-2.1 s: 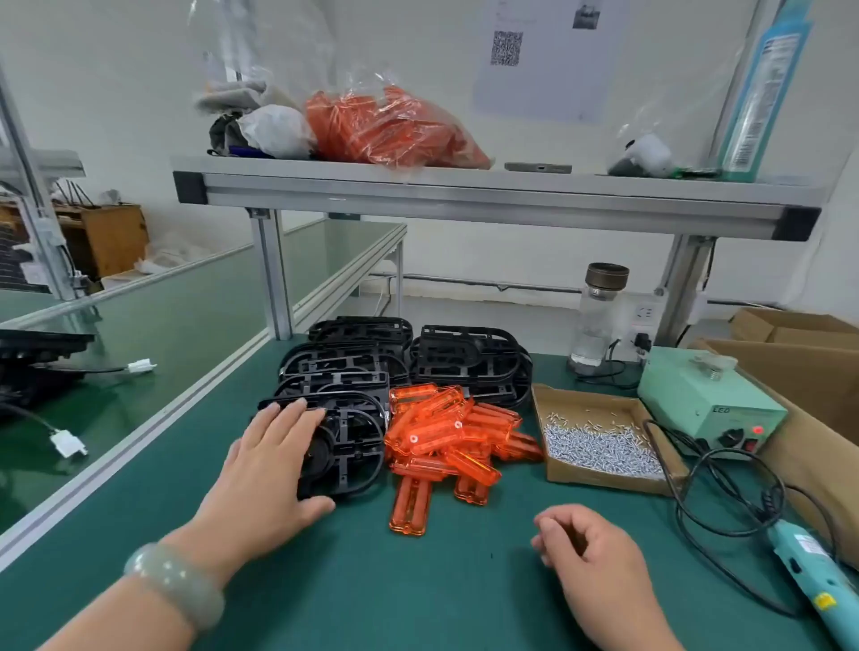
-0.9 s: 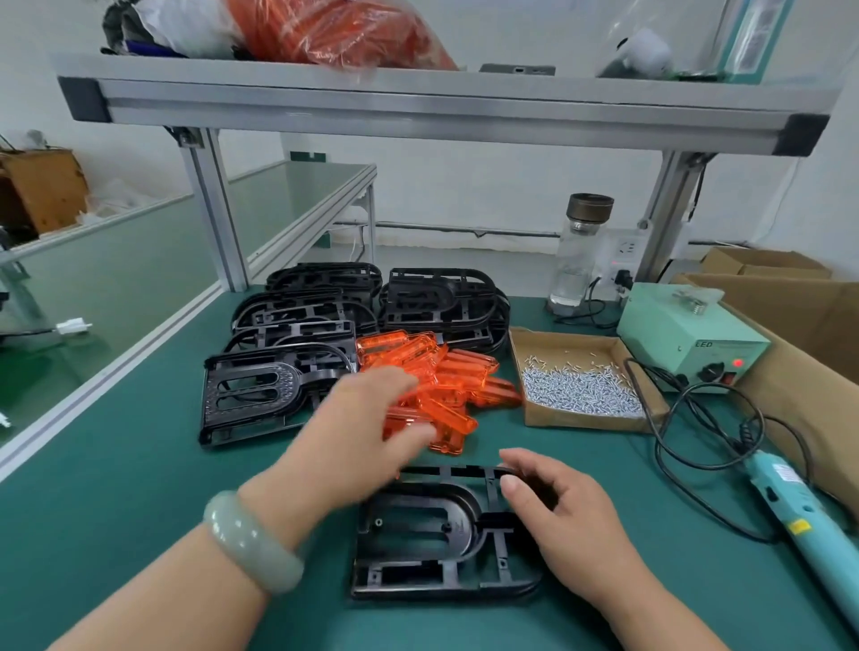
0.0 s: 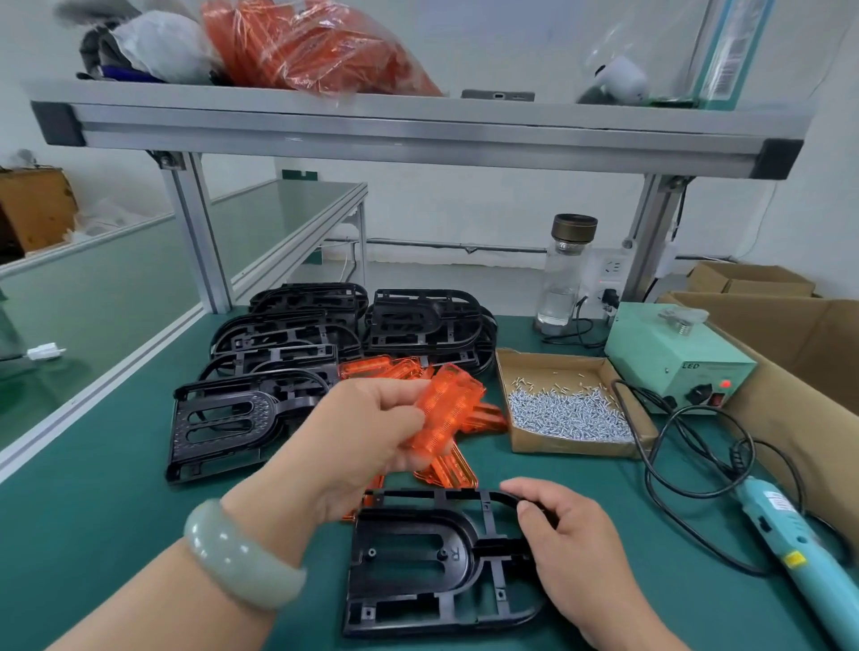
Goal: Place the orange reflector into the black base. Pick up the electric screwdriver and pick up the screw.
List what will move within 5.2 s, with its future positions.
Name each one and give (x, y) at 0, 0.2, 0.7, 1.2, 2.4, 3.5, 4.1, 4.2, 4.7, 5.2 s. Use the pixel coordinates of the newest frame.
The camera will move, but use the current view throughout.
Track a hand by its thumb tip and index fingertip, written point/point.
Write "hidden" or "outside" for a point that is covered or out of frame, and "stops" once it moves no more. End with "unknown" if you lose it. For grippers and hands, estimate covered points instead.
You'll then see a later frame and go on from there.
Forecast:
black plastic base: (448, 561) (448, 562) (447, 563) (444, 562) (448, 574) (475, 585) stops
orange reflector: (443, 409) (467, 436) (453, 461) (409, 543) (419, 568) (424, 585) (424, 587) (432, 587) stops
teal electric screwdriver: (803, 566) (803, 566) (803, 566) (803, 566) (803, 566) (856, 596) (690, 445) (696, 434) (705, 406) (700, 429)
left hand: (422, 421)/(454, 395) (441, 443)/(472, 419) (441, 443)/(452, 442) (414, 506)/(410, 523) (425, 554)/(446, 547) (438, 568)/(467, 552) (446, 561)/(461, 550) (469, 490)/(475, 491) (531, 402)/(536, 399) (530, 392)/(538, 393)
right hand: (518, 499)/(493, 490) (516, 500)/(493, 491) (517, 500)/(493, 492) (519, 500)/(495, 492) (524, 501)/(498, 476) (774, 549)/(775, 586) (681, 398)/(628, 382) (676, 407)/(645, 377) (711, 398)/(651, 382) (698, 400)/(677, 385)

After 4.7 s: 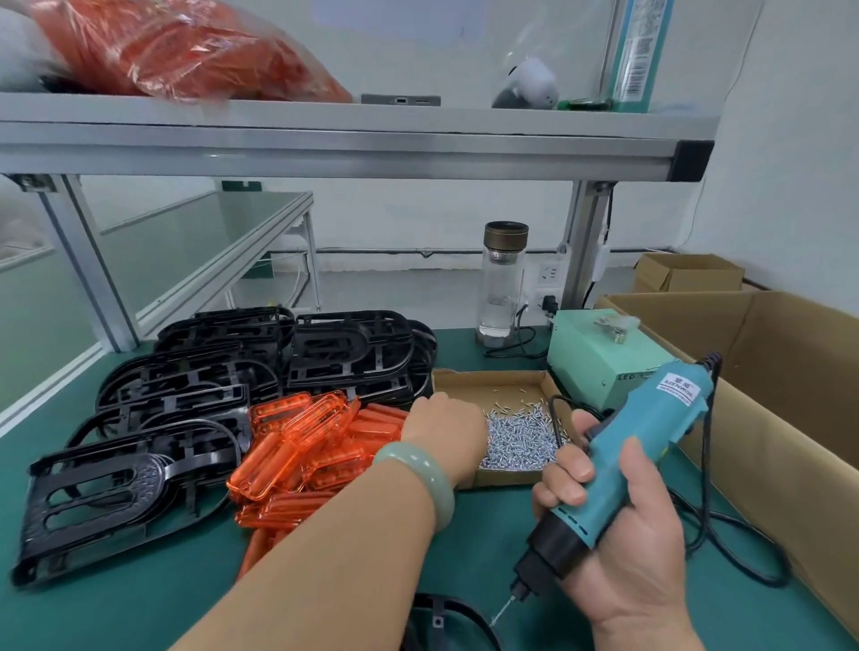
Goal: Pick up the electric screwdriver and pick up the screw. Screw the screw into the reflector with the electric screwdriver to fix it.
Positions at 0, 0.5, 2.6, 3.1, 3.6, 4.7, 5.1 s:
black plastic base: (436, 631) (436, 631) (436, 631) (436, 631) (428, 619) (437, 596) (435, 594)
orange reflector: outside outside outside (368, 650) (394, 623) (407, 597) (407, 595)
teal electric screwdriver: (612, 475) (615, 472) hidden (677, 520) (678, 495) (576, 454) (563, 447)
left hand: (467, 431)/(474, 425) (459, 425)/(465, 428) (375, 621)/(380, 596) (393, 648)/(384, 596) outside/(420, 578) outside/(424, 565) outside/(424, 563)
right hand: (632, 440)/(576, 413) (626, 429)/(606, 412) unknown

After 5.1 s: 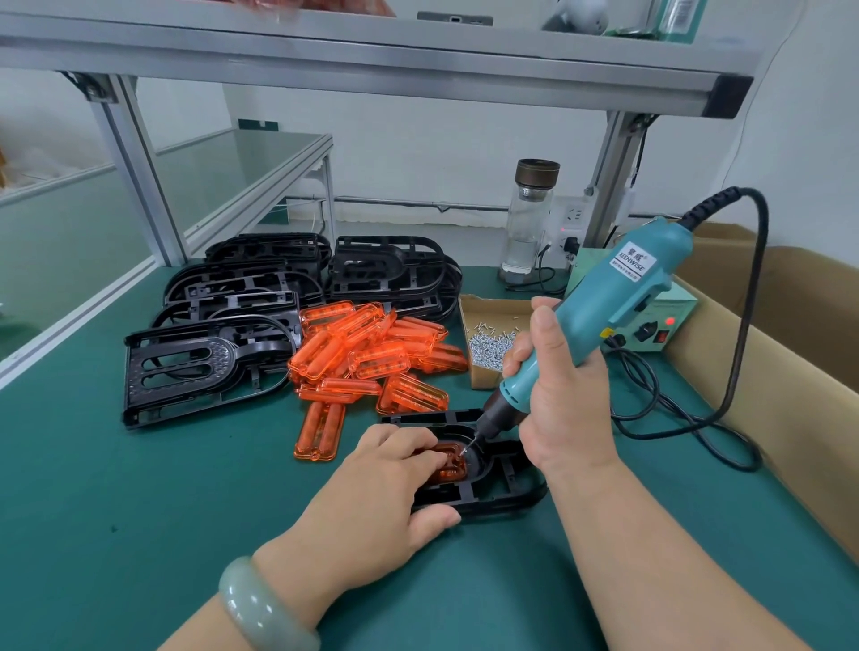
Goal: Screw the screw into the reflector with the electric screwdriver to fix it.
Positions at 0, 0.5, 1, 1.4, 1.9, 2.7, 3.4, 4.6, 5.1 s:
teal electric screwdriver: (585, 322) (515, 308) (516, 306) (526, 309) (616, 287) (622, 368) (596, 364) stops
left hand: (464, 501)/(455, 430) (464, 500)/(455, 430) (465, 500)/(456, 430) (466, 500)/(457, 430) (466, 500)/(457, 429) (470, 514)/(459, 447) (500, 364)/(514, 359) (420, 330)/(424, 333) (421, 414)/(418, 401)
right hand: (537, 308)/(534, 306) (458, 323)/(459, 302) (448, 322)/(467, 323) (465, 334)/(463, 318) (536, 285)/(539, 261) (614, 331)/(610, 314) (580, 331)/(583, 315) (586, 328)/(584, 315) (592, 328)/(590, 319)

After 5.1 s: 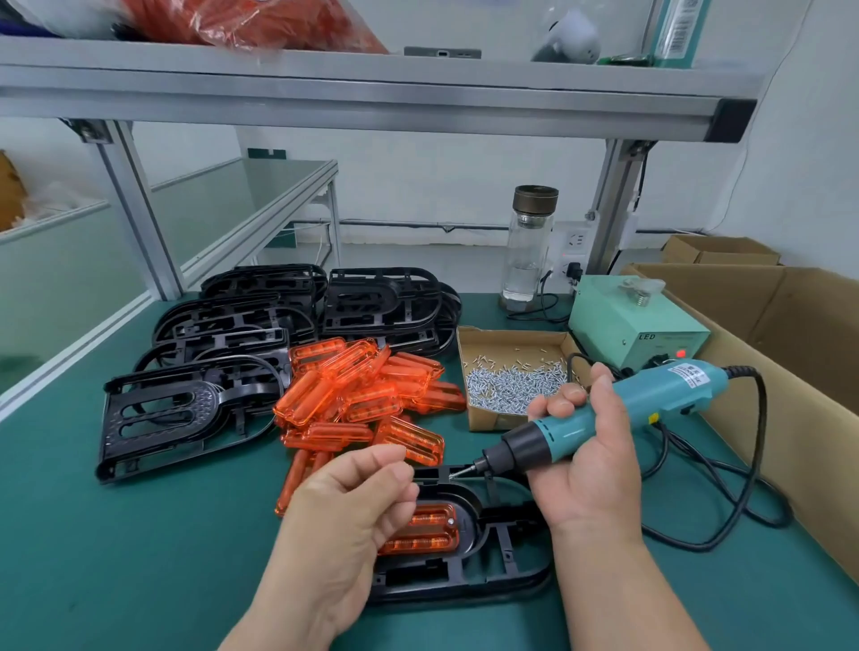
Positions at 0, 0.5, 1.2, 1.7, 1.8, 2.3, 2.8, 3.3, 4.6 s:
teal electric screwdriver: (603, 417) (591, 423) (596, 423) (600, 422) (604, 422) (595, 420) (607, 420) (565, 378) (445, 362)
small silver screw: hidden (435, 471) (445, 470) (453, 470) (439, 473) (433, 483) (437, 498) (415, 522) hidden
left hand: (409, 472)/(407, 455) (421, 457)/(431, 458) (439, 462)/(448, 475) (452, 472)/(454, 471) (447, 479)/(439, 460) (439, 485)/(442, 478) (417, 588)/(394, 474) (432, 612)/(414, 484) (430, 613)/(411, 491)
right hand: (594, 374)/(593, 361) (592, 374)/(589, 370) (587, 376)/(587, 371) (592, 378)/(593, 367) (595, 378)/(596, 369) (587, 379)/(586, 368) (575, 381)/(588, 369) (515, 359)/(526, 343) (383, 386)/(379, 356)

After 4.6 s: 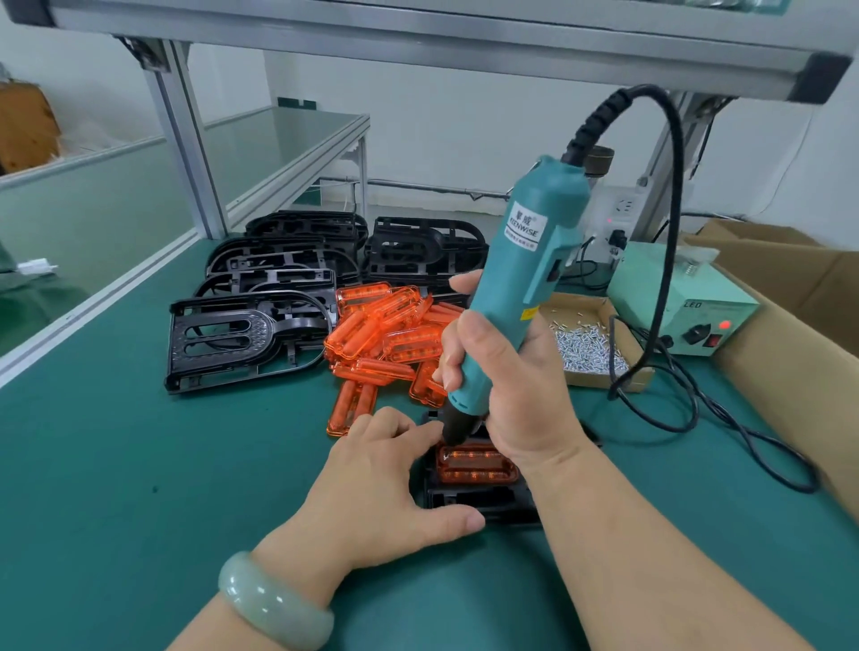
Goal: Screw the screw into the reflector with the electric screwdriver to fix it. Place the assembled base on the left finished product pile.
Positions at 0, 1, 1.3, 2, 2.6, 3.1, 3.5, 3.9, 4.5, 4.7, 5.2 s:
black plastic base: (502, 470) (503, 469) (503, 468) (507, 467) (524, 467) (390, 378) (96, 322) (42, 378) (51, 383) stops
orange reflector: (476, 464) (476, 464) (476, 464) (476, 464) (496, 466) (370, 391) (91, 345) (74, 367) (44, 404) stops
teal electric screwdriver: (517, 293) (494, 297) (509, 298) (676, 257) (687, 389) (676, 386) (660, 384) (651, 383) (640, 377) stops
black plastic base: (248, 341) (248, 341) (248, 341) (248, 341) (248, 341) (248, 341) (248, 341) (248, 341) (248, 341) (252, 334) (225, 359)
left hand: (477, 523)/(454, 425) (481, 515)/(457, 447) (482, 517)/(459, 444) (482, 520)/(461, 424) (533, 520)/(526, 398) (420, 442)/(392, 341) (174, 348)/(85, 298) (133, 373)/(65, 373) (226, 322)/(188, 279) (280, 372)/(243, 279) (261, 372)/(219, 285)
right hand: (457, 310)/(450, 285) (427, 328)/(431, 303) (440, 329)/(444, 307) (577, 256)/(591, 228) (704, 346)/(691, 336) (689, 350)/(676, 334) (672, 349)/(652, 331) (658, 345)/(644, 332) (643, 339)/(630, 328) stops

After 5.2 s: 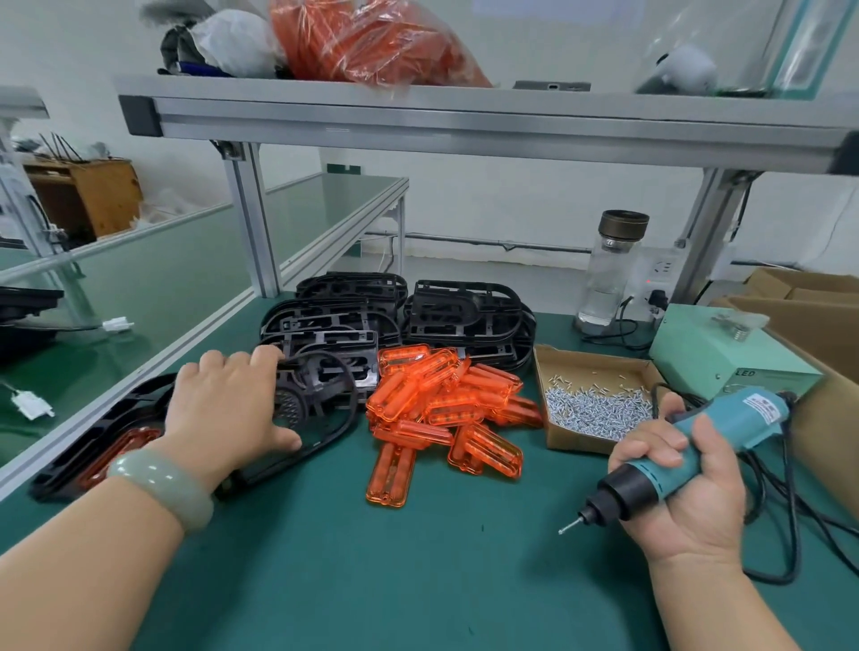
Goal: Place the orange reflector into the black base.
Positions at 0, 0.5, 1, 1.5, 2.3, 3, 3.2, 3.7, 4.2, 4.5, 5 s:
teal electric screwdriver: (686, 455) (709, 457) (736, 468) (714, 462) (705, 465) (705, 465) (704, 465) (704, 466) (706, 468) (701, 464) (698, 464)
black plastic base: (275, 419) (411, 441) (492, 542) (480, 544) stops
orange reflector: (391, 474) (391, 474) (391, 474) (382, 472) (411, 440) (435, 434) (431, 427) (449, 457) (446, 509) (445, 522) (448, 534)
left hand: (307, 432)/(274, 347) (402, 455)/(422, 411) outside/(511, 606) (379, 451)/(363, 451) (398, 437)/(445, 433) (451, 458)/(442, 379) (459, 447)/(436, 340) (447, 478)/(460, 411) (452, 522)/(475, 498) (452, 531)/(475, 511) (441, 533)/(474, 525)
right hand: (690, 414)/(676, 401) (720, 418)/(702, 402) (763, 431)/(732, 400) (746, 428)/(705, 396) (734, 431)/(692, 400) (734, 432)/(694, 402) (724, 422)/(694, 401) (714, 419)/(697, 406) (733, 427)/(695, 401) (712, 419)/(692, 403) (709, 420)/(686, 400)

